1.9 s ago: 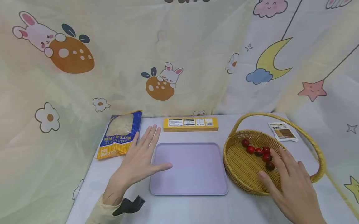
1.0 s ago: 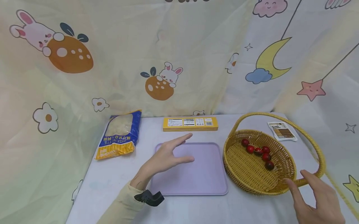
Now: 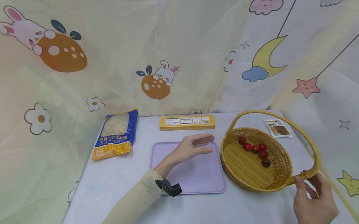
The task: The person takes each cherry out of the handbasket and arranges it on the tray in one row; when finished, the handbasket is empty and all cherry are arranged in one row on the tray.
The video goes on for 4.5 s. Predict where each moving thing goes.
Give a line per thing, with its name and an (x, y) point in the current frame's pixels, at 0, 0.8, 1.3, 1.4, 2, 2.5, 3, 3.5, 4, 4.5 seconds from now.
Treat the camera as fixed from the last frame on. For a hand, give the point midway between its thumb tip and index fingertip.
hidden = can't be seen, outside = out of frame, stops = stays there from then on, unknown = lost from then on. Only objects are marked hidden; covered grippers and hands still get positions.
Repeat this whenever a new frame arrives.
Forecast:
left hand: (214, 143) (233, 143) (244, 143) (246, 142) (254, 142) (253, 141) (252, 145) (253, 149) (254, 151) (246, 148)

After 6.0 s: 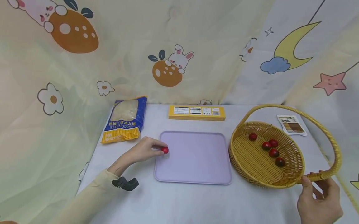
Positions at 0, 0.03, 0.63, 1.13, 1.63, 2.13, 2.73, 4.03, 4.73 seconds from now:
left hand: (167, 151) (166, 152) (165, 154) (165, 154) (170, 150) (195, 141) (231, 138) (262, 142) (261, 138)

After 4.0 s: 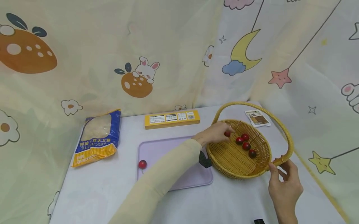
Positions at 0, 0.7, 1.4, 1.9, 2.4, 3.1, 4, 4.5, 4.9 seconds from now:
dark red cherry: (227, 133) (229, 134) hidden hidden (232, 139) (227, 137) (196, 140) (181, 143) (170, 147)
left hand: (234, 137) (233, 134) (231, 135) (230, 138) (234, 141) (231, 139) (200, 143) (185, 144) (174, 149)

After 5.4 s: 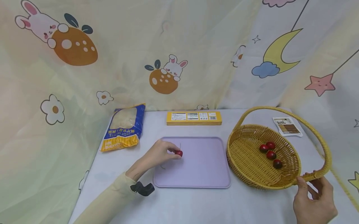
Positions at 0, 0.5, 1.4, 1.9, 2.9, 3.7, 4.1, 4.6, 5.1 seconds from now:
dark red cherry: (179, 154) (175, 155) (173, 157) (173, 157) hidden (172, 158) stops
left hand: (182, 156) (177, 158) (175, 159) (175, 156) (224, 146) (255, 142) (260, 138) (266, 136) (270, 142)

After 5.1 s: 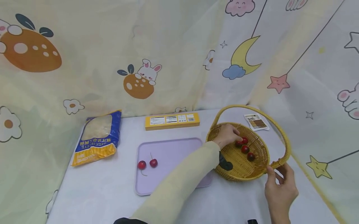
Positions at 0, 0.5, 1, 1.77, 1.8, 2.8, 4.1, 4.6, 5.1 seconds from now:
dark red cherry: (238, 143) (238, 144) (238, 142) (239, 138) (239, 138) (211, 137) (167, 154) (166, 158) (164, 159)
left hand: (243, 137) (244, 140) (243, 145) (243, 139) (243, 138) (215, 138) (170, 156) (169, 160) (167, 161)

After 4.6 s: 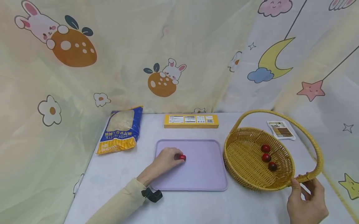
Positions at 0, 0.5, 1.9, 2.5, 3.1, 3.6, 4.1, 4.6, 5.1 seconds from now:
left hand: (185, 160) (184, 161) (253, 151) (266, 151) (268, 152) (272, 157) (275, 162) stops

